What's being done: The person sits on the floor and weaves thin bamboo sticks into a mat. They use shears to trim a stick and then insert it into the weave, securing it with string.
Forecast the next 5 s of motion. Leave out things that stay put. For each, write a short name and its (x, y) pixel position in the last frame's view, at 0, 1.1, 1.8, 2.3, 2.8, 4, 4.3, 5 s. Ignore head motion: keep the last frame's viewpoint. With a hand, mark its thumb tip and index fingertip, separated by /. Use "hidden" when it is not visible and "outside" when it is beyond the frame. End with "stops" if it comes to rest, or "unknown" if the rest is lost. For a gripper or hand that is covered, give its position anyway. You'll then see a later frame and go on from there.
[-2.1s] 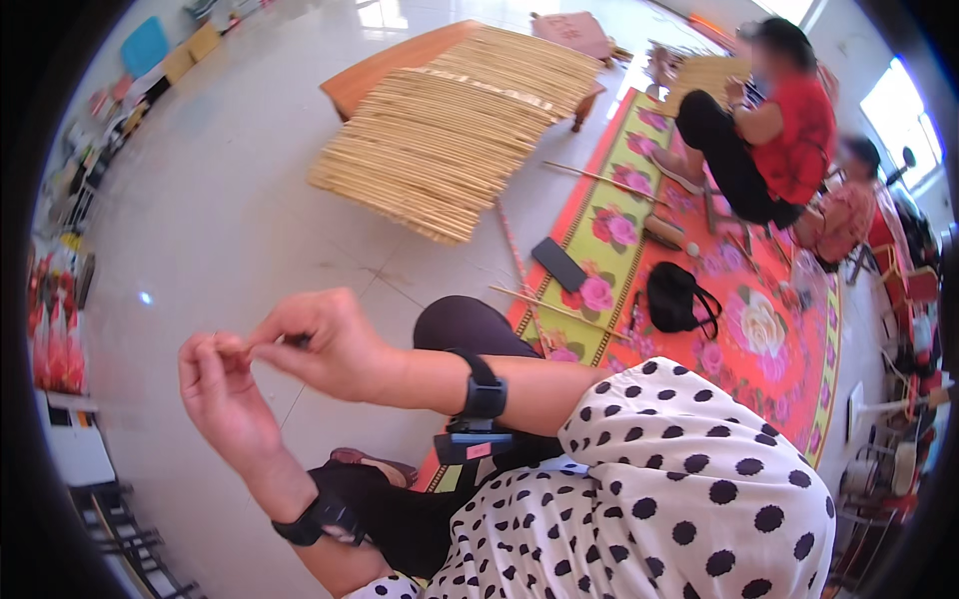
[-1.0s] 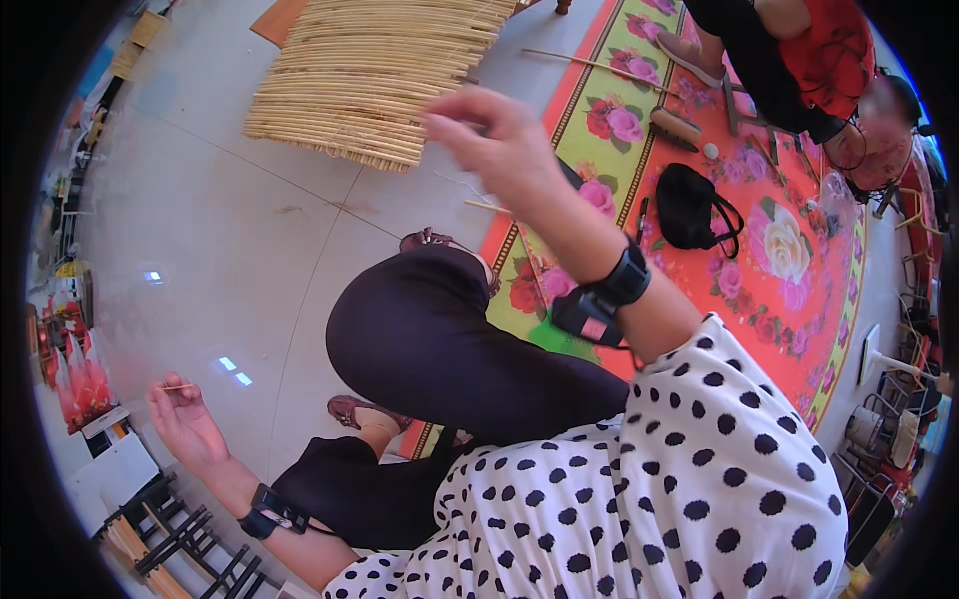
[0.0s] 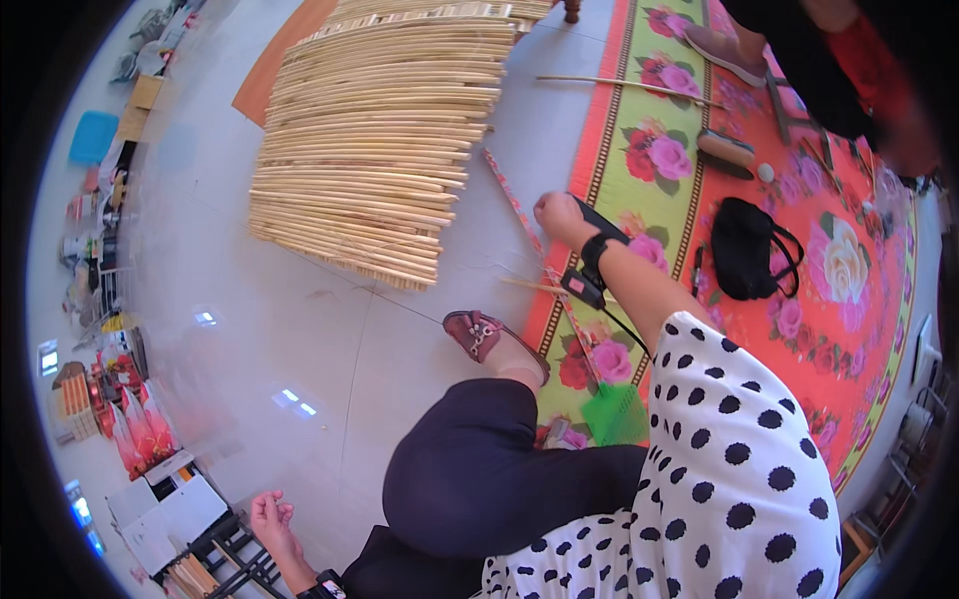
short bamboo stick: hidden hidden hidden hidden hidden (481, 232) (368, 309) (355, 312)
left hand: (265, 494)/(269, 494) (273, 481)/(279, 481) (229, 480)/(233, 481) (234, 507)/(240, 510) (248, 508)/(252, 507) (329, 404)/(330, 389) (320, 341)/(334, 320) (302, 322)/(315, 308)
right hand: (538, 207)/(538, 208) (524, 210)/(521, 198) (522, 151)/(519, 149) (534, 176)/(531, 163) (529, 170)/(529, 156) (566, 342)/(538, 307) (491, 395)/(456, 364) (461, 314)/(452, 309)

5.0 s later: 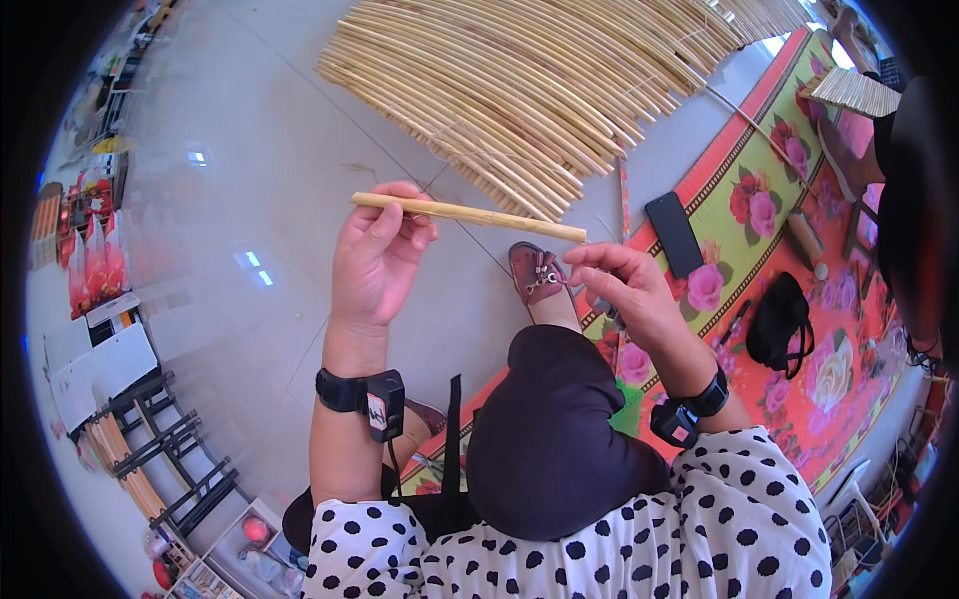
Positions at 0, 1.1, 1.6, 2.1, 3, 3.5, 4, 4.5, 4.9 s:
short bamboo stick: (469, 216) (585, 262) (497, 274) (420, 305) (383, 325) (389, 320) (513, 311) (545, 243) (545, 243)
long bamboo stick: hidden (671, 271) (594, 267) (580, 208) (579, 191) (580, 228) (655, 346) (643, 333) (594, 316)
left hand: (386, 199)/(411, 188) (524, 241)/(538, 249) (468, 257)/(478, 264) (460, 262)/(469, 268) (432, 280)/(442, 282) (437, 275)/(447, 282) (518, 267)/(526, 276) (480, 283)/(486, 284) (557, 293)/(561, 285)
right hand: (582, 271)/(566, 260) (680, 326)/(681, 318) (584, 246)/(588, 247) (612, 238)/(616, 242) (609, 208)/(614, 210) (616, 256)/(620, 257) (658, 359)/(660, 357) (644, 357)/(649, 348) (622, 362)/(628, 352)

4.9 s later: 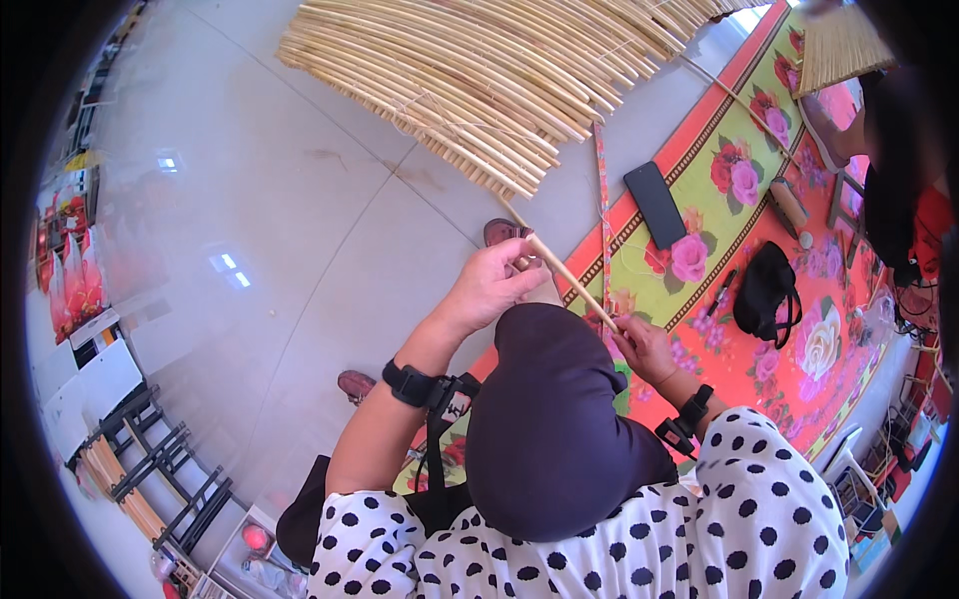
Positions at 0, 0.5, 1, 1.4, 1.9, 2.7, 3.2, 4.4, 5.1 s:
long bamboo stick: (581, 292) (605, 239) (622, 209) (609, 197) (611, 198) (615, 203) (612, 198) (597, 201) (567, 246)
left hand: (544, 269)/(547, 261) (521, 218)/(527, 230) (497, 186)/(506, 209) (484, 180)/(500, 194) (490, 185)/(505, 200) (490, 184)/(505, 198) (489, 181)/(504, 199) (480, 186)/(496, 198) (537, 221)/(539, 209)
right hand: (612, 338)/(617, 327) (631, 311)/(632, 300) (682, 280)/(682, 269) (684, 264)/(688, 265) (683, 266)/(685, 263) (680, 268)/(679, 260) (681, 262)/(680, 258) (666, 270)/(666, 261) (631, 300)/(632, 287)

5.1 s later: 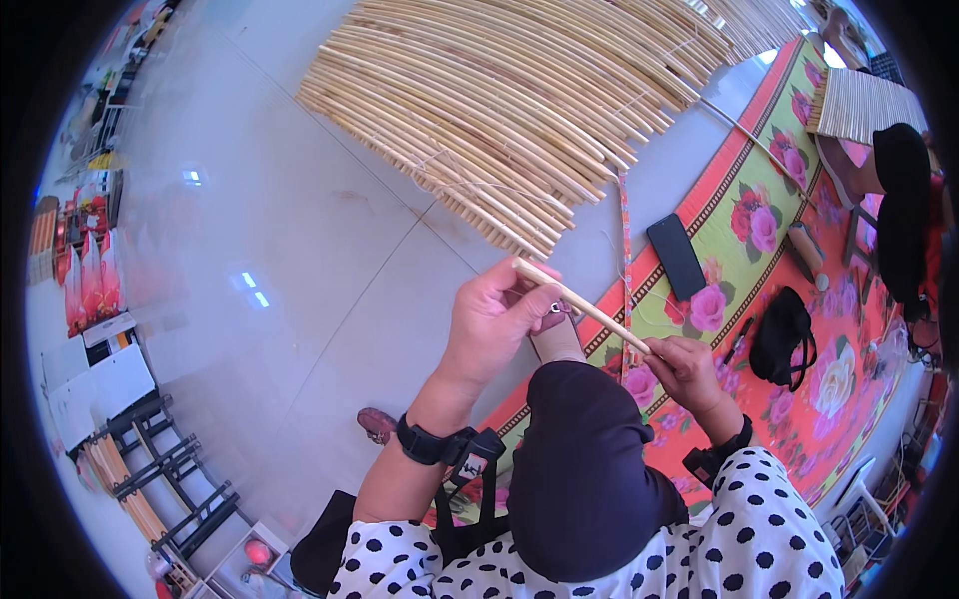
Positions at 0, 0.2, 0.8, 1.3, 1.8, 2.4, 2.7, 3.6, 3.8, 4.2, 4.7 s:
short bamboo stick: (553, 285) (553, 285) (553, 285) (553, 285) (553, 285) (553, 285) (553, 285) (553, 285) (553, 285) (596, 261) (639, 275)
long bamboo stick: (584, 307) (536, 329) (559, 306) (566, 301) (591, 229) (584, 230) (560, 283) (607, 316) (643, 341) stops
needle with string: hidden hidden hidden hidden (507, 298) (489, 306) (480, 311) hidden hidden hidden hidden
left hand: (555, 291)/(557, 278) (573, 306)/(571, 295) (553, 296)/(560, 285) (560, 299)/(565, 292) (526, 301)/(530, 275) (504, 308)/(508, 285) (487, 311)/(491, 302) (512, 364)/(507, 373) (509, 361)/(504, 369) (498, 358)/(498, 365) (503, 350)/(503, 357)
right hand: (646, 357)/(647, 345) (643, 355)/(644, 342) (587, 324)/(587, 302) (582, 320)/(577, 295) (599, 249)/(602, 229) (595, 237)/(598, 217) (624, 276)/(627, 258) (616, 319)/(622, 302) (586, 315)/(589, 300) (590, 303)/(589, 303) (640, 335)/(625, 331)

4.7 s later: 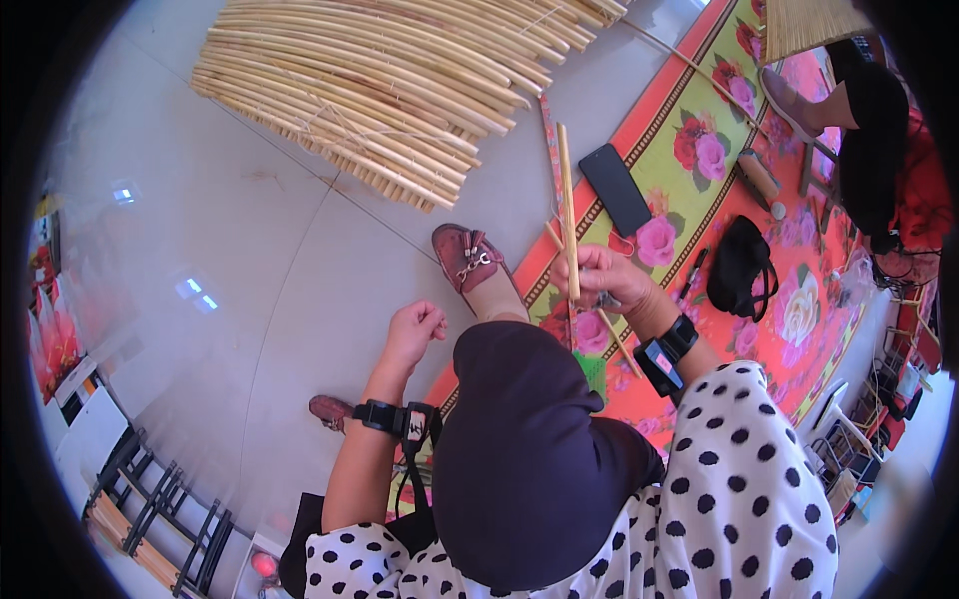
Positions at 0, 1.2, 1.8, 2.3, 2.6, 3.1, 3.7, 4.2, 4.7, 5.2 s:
short bamboo stick: (569, 211) (601, 238) (527, 277) (481, 260) (499, 186) (487, 149) (485, 148) (485, 148) (504, 147) (518, 162)
needle with string: hidden hidden (451, 265) (400, 238) (398, 225) (394, 250) hidden hidden hidden hidden
left hand: (440, 311)/(441, 319) (427, 273)/(442, 262) (470, 248)/(481, 235) (427, 233)/(439, 217) (416, 224)/(428, 199) (404, 254)/(407, 235) (409, 251)/(410, 251) (408, 252)/(413, 253) (391, 251)/(399, 251) (401, 258)/(408, 257)
right hand: (583, 278)/(565, 275) (622, 342)/(609, 332) (592, 314)/(592, 303) (531, 306)/(526, 268) (538, 235)/(532, 205) (547, 190)/(532, 170) (545, 187)/(528, 168) (542, 186)/(529, 169) (556, 174)/(542, 156) (563, 200)/(559, 177)

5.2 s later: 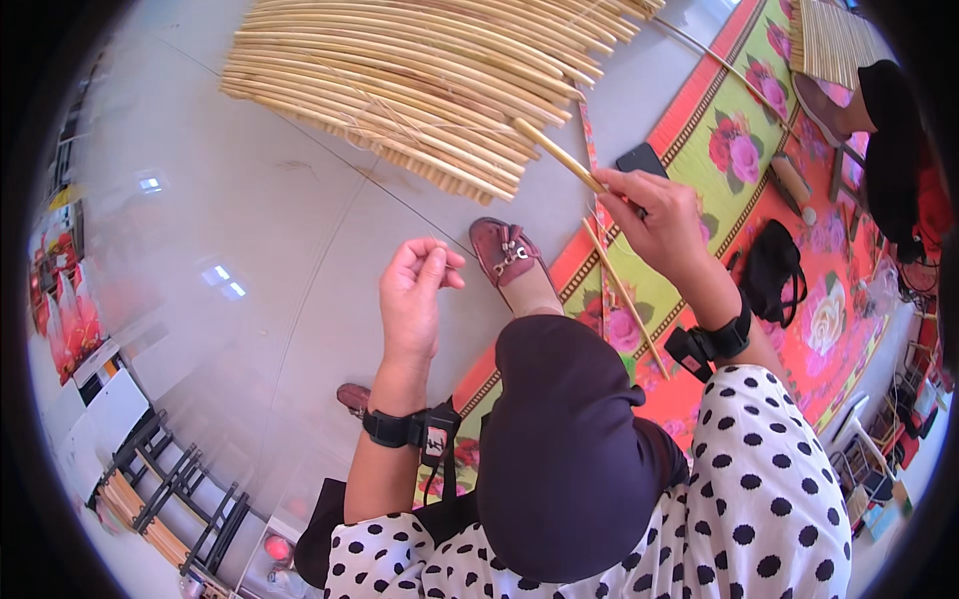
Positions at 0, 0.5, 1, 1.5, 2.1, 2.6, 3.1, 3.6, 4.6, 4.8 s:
short bamboo stick: (562, 157) (557, 152) (584, 214) (511, 335) outside (514, 588) (568, 519) outside outside outside
needle with string: hidden hidden (428, 239) (332, 310) hidden hidden (321, 530) outside outside outside
left hand: (439, 249)/(446, 248) (439, 247)/(446, 246) (443, 242)/(440, 230) (374, 328)/(376, 287) outside (400, 593)/(410, 585) (336, 541)/(332, 527) outside (408, 486)/(411, 486) (464, 443)/(457, 447)
right hand: (603, 196)/(599, 174) (600, 175)/(584, 171) (604, 209)/(568, 222) (558, 322)/(509, 330) outside/(492, 596) (499, 592)/(475, 567) (557, 521)/(517, 507) outside outside outside

